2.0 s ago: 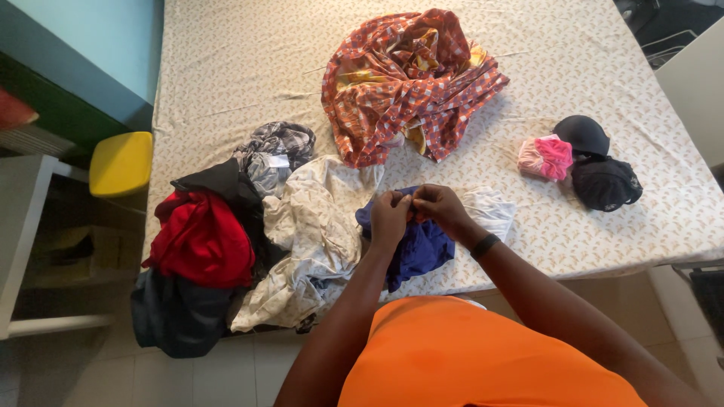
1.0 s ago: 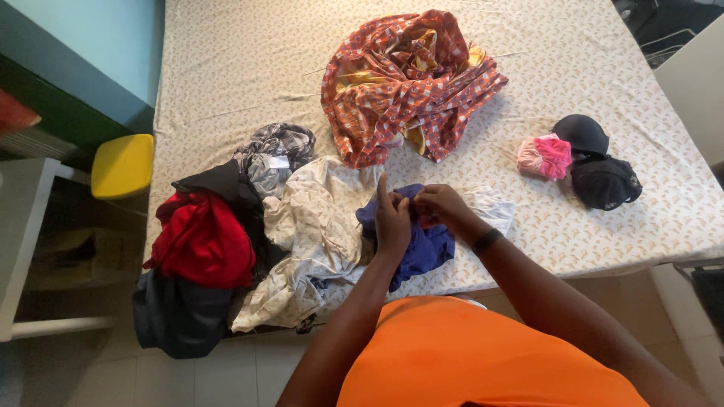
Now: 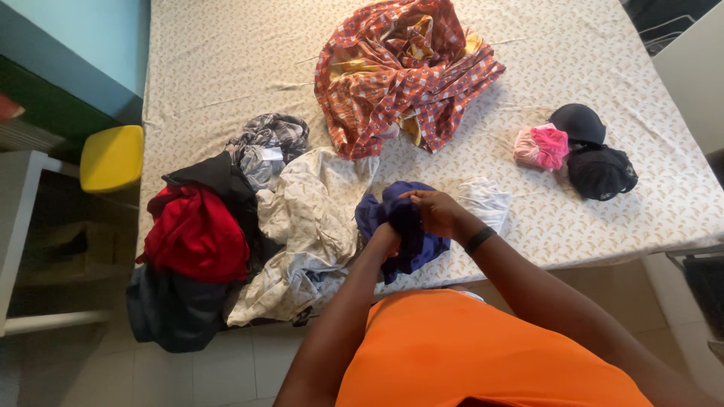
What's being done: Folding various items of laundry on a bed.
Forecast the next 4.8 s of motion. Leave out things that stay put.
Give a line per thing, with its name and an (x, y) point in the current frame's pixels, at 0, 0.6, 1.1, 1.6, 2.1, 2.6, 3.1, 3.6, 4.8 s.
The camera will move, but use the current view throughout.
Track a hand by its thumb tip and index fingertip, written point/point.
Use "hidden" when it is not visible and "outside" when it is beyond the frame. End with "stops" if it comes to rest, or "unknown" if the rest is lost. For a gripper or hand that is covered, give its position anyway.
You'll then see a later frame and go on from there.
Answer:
left hand: (404, 221)/(410, 228) (393, 212)/(396, 207) (400, 193)/(398, 194) (396, 190)/(389, 194) (396, 190)/(398, 197) (396, 190)/(398, 202) (398, 193)/(393, 200) (404, 197)/(400, 200) (404, 195)/(397, 185)
right hand: (411, 196)/(400, 198) (438, 180)/(429, 180) (435, 178)/(426, 183) (414, 189)/(414, 185) (409, 193)/(403, 190) (412, 193)/(409, 191) (406, 198)/(406, 193) (412, 202)/(411, 201) (410, 193)/(418, 185)

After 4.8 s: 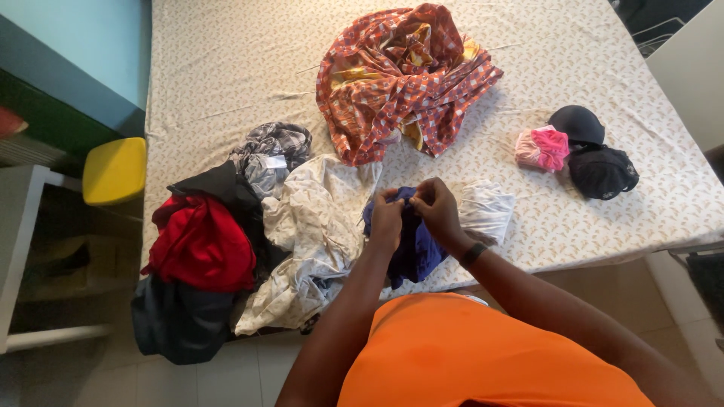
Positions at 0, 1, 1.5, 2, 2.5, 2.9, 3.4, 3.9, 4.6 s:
navy blue button shirt: (411, 243) (420, 228) (518, 231) outside outside outside outside outside outside
left hand: (404, 201)/(397, 191) (486, 244)/(499, 189) (483, 220)/(484, 209) (712, 193)/(688, 199) outside outside outside outside (717, 240)/(682, 245)
right hand: (411, 198)/(419, 191) (475, 191)/(464, 203) (604, 198)/(604, 191) outside outside outside outside outside outside

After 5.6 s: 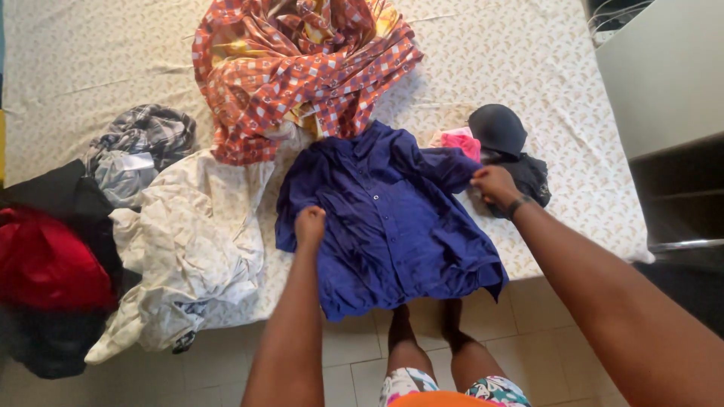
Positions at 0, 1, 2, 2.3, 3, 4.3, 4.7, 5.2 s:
navy blue button shirt: (382, 220) (364, 227) (367, 226) (368, 228) (381, 231) (388, 238) (397, 233) (395, 235)
left hand: (323, 210)/(318, 209) (407, 215)/(402, 201) (403, 221)/(401, 207) (405, 220)/(407, 207) (428, 194)/(428, 192) (252, 227)/(247, 228) (362, 249)/(362, 240) (338, 229)/(327, 218)
right hand: (471, 181)/(474, 180) (436, 239)/(438, 233) (461, 234)/(457, 203) (468, 228)/(464, 197) (520, 193)/(511, 179) (375, 227)/(374, 224) (351, 227)/(349, 213) (355, 215)/(349, 207)

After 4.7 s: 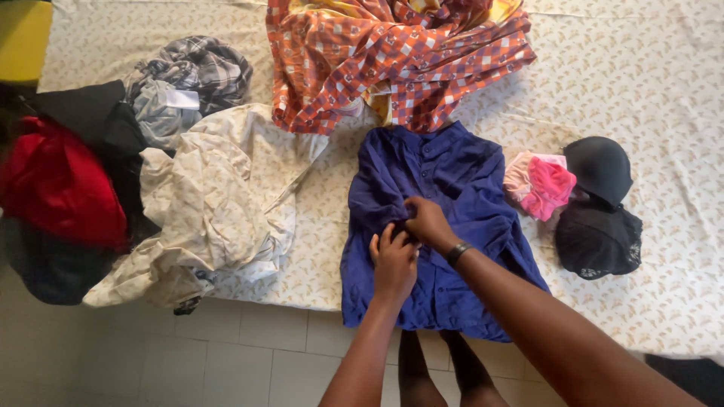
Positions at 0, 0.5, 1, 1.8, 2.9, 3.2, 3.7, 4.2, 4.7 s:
navy blue button shirt: (441, 232) (439, 233) (437, 230) (434, 234) (434, 234) (434, 234) (435, 235) (414, 230) (295, 272)
orange and yellow checked cloth: (388, 47) (388, 47) (388, 47) (382, 7) outside (206, 2) stops
left hand: (415, 252)/(418, 243) (392, 220)/(381, 204) (421, 267)/(416, 254) (331, 106)/(309, 101) (348, 137)/(324, 117) (342, 133)/(317, 113) (369, 151)/(359, 153) (306, 196)/(299, 188) (105, 351)/(71, 334)
right hand: (405, 221)/(405, 205) (416, 212)/(411, 201) (451, 228)/(442, 228) (478, 54)/(507, 59) (363, 64)/(364, 60) (448, 85)/(448, 87) (486, 153)/(489, 147) (493, 153)/(488, 138) (390, 237)/(378, 223)

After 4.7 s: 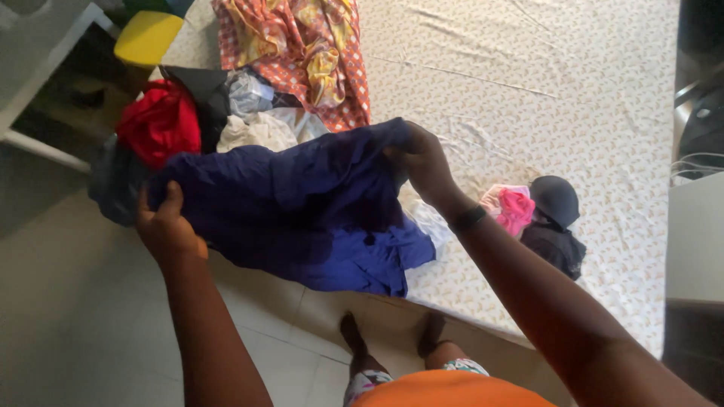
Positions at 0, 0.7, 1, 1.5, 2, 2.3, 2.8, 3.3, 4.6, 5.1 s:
navy blue button shirt: (305, 209) (383, 154) (434, 117) (415, 145) (407, 141) (410, 149) (418, 154) (419, 160) (415, 165) (421, 172)
folded white garment: (428, 220) (428, 220) (428, 220) (403, 253) (477, 252) (616, 279) (629, 262) stops
left hand: (174, 183)/(150, 175) (334, 10)/(329, 9) (397, 19)/(381, 12) (379, 231)/(374, 227) (407, 216)/(407, 215) (462, 252)/(463, 250) (439, 224)/(438, 216) (335, 195)/(322, 172) (306, 217)/(299, 213) (435, 275)/(430, 268)
right hand: (387, 153)/(381, 141) (489, 82)/(485, 71) (540, 77)/(551, 77) (420, 265)/(431, 258) (486, 273)/(475, 266) (611, 301)/(610, 295) (592, 249)/(598, 249) (436, 239)/(453, 240) (470, 281)/(485, 284) (473, 290)/(475, 289)

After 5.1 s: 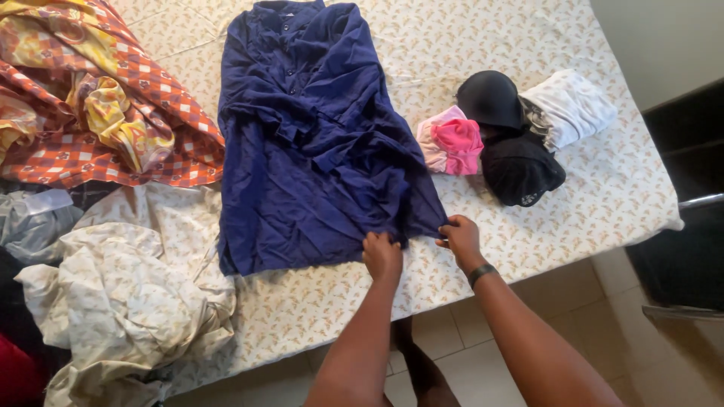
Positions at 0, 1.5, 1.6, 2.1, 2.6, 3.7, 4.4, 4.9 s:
navy blue button shirt: (317, 145) (305, 157) (305, 159) (312, 172) (297, 171) (284, 169) (286, 180) (309, 172)
left hand: (398, 243)/(389, 239) (206, 261)/(208, 255) (209, 260)/(208, 257) (206, 275)/(208, 269) (238, 281)/(236, 275) (295, 267)/(289, 256) (308, 268)/(306, 253) (343, 257)/(342, 240)
right hand: (440, 228)/(441, 224) (391, 218)/(393, 203) (409, 211)/(425, 192) (453, 209)/(453, 204) (353, 219)/(346, 209) (229, 176)/(224, 168) (248, 118)/(248, 107) (285, 95)/(291, 92)

